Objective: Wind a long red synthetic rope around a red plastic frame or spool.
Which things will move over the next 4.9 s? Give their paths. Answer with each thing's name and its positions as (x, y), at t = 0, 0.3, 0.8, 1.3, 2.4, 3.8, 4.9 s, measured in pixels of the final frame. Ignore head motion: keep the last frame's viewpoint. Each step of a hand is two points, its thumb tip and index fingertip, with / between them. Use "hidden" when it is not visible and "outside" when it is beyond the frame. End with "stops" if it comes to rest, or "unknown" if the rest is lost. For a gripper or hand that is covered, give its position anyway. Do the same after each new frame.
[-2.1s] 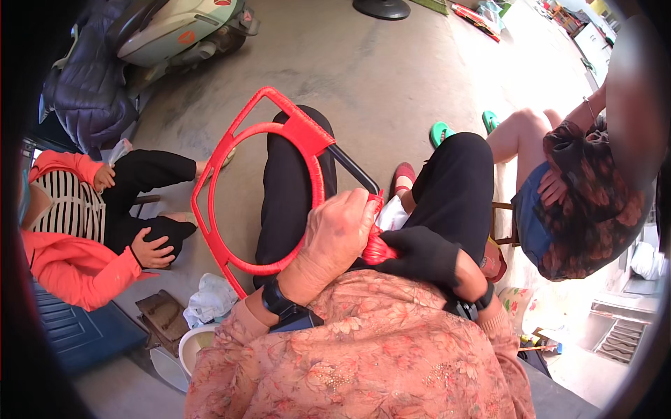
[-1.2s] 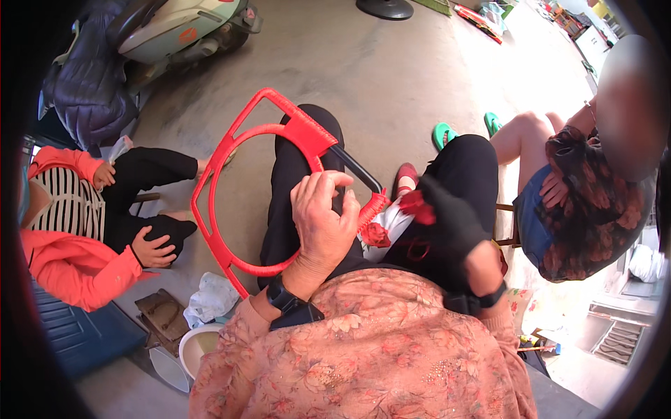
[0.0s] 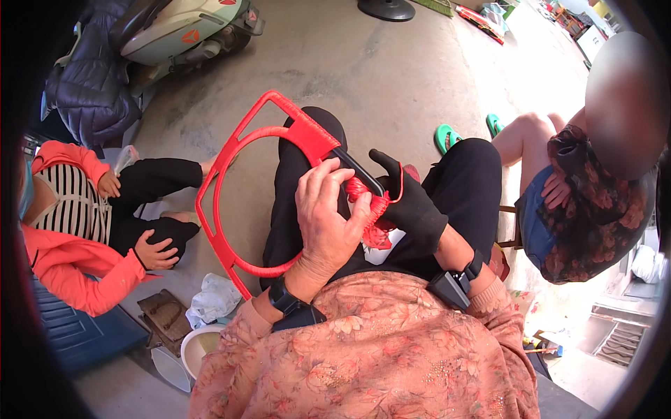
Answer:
red plastic frame with round opening: (277, 197) (277, 196) (276, 193) (277, 193) (287, 188) (292, 182) (275, 191)
bundle of red synthetic rope: (371, 215) (366, 207) (362, 200) (514, 220) (416, 214) (438, 199) (450, 203)
left hand: (360, 194)/(349, 175) (369, 202)/(358, 174) (372, 208)/(348, 180) (375, 195)/(367, 198) (383, 192)/(385, 207) (375, 191)/(389, 208) (398, 193)/(396, 207)
right hand: (366, 204)/(373, 156) (362, 214)/(363, 154) (359, 209)/(352, 170) (518, 212)/(513, 202) (393, 201)/(386, 190) (451, 161)/(439, 175) (453, 195)/(443, 187)

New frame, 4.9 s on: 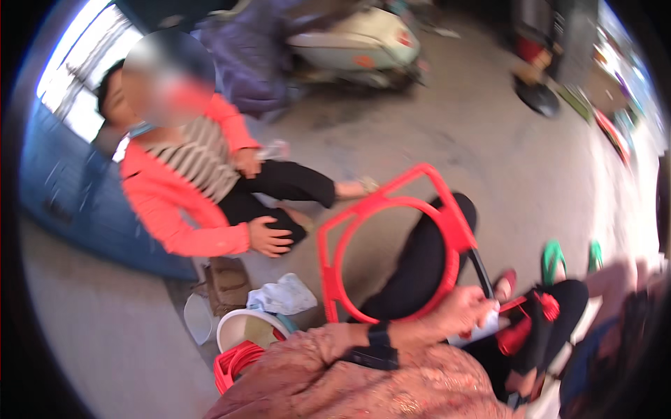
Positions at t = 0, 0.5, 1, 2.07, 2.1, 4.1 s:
red plastic frame with round opening: (401, 255) (388, 261) (384, 264) (390, 270) (390, 270) (375, 264)
bundle of red synthetic rope: (526, 323) (522, 306) (544, 280) (469, 261) (470, 262) (515, 284)
left hand: (494, 301)/(487, 311) (488, 299)/(478, 300) (470, 276)/(465, 271) (471, 277)/(454, 254) (470, 275)/(453, 254) (456, 277)/(450, 275)
right hand: (533, 317)/(529, 307) (533, 285)/(530, 277) (544, 283)/(560, 257) (471, 296)/(470, 283) (471, 295)/(470, 282) (527, 258)/(522, 259)

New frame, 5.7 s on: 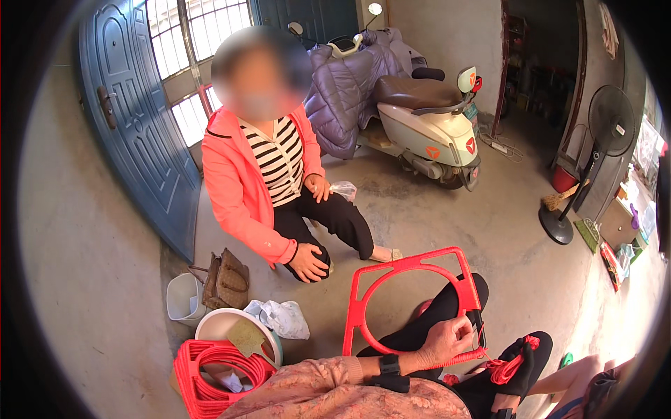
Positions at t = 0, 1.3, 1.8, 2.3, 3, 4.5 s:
red plastic frame with round opening: (414, 309) hidden hidden (416, 310) (419, 315) (426, 317)
bundle of red synthetic rope: (510, 363) (510, 365) (508, 366) (479, 368) (479, 370) (483, 373)
right hand: (530, 342)/(523, 341) (531, 345)/(523, 341) (529, 345)/(522, 342) (485, 348)/(480, 339) (486, 352)/(482, 342) (494, 356)/(488, 352)

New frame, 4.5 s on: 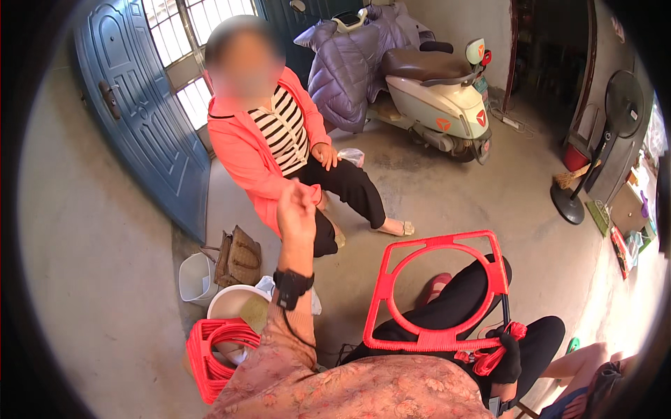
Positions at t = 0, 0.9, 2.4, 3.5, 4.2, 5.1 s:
bundle of red synthetic rope: (495, 354) (494, 353) (490, 355) (494, 355) (493, 359) (515, 372)
left hand: (293, 182)/(297, 184) (458, 315)/(457, 315) (283, 259)/(287, 262) (413, 318)/(414, 315) (415, 316)/(415, 314) (485, 323)/(485, 327)
right hand: (506, 337)/(500, 331) (502, 337)/(494, 332) (501, 337)/(496, 333) (504, 337)/(497, 331) (500, 340)/(496, 334) (518, 364)/(516, 356)

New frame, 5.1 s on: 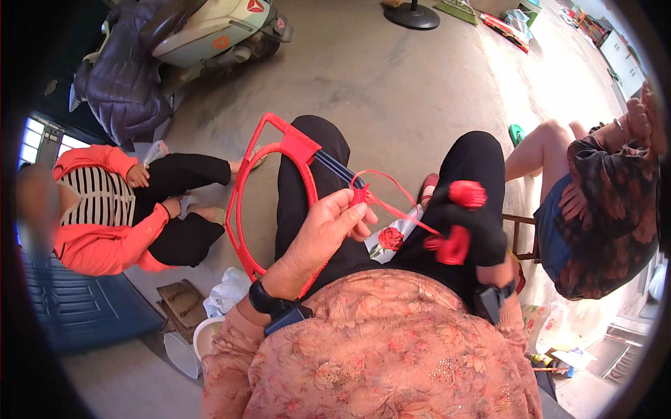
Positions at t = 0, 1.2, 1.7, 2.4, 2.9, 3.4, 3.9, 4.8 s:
bundle of red synthetic rope: (457, 222) (424, 230) (447, 238) (432, 237) (446, 260) (480, 242) hidden hidden
left hand: (360, 201)/(371, 201) (378, 213)/(390, 226) (381, 212)/(392, 226) (386, 208)/(393, 219) (402, 200)/(403, 214) (401, 196)/(402, 211) (385, 189)/(398, 206) (387, 211)/(369, 188)
right hand: (452, 213)/(444, 202) (406, 231)/(404, 216) (423, 236)/(422, 229) (423, 215)/(416, 205) (335, 205)/(318, 184) (382, 227)/(370, 205) (415, 249)/(406, 226) (399, 260)/(379, 226)

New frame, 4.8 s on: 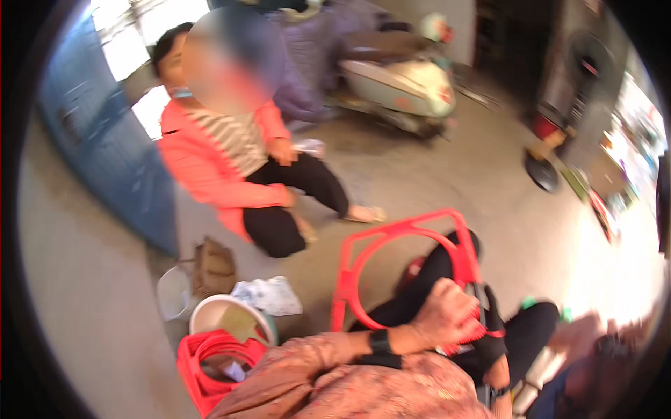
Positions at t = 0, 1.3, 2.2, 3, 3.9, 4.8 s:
bundle of red synthetic rope: hidden (482, 355) (478, 333) (474, 349) (485, 341) (500, 338)
left hand: (472, 321)/(472, 300) (456, 337)/(453, 330) (464, 316)/(461, 330) (462, 314)/(458, 325) (462, 323)/(463, 328) (460, 329)/(453, 335)
right hand: (453, 358)/(455, 329) (485, 357)/(493, 344) (468, 330)/(480, 305) (468, 333)/(465, 336) (508, 319)/(500, 318) (507, 323)/(504, 320)

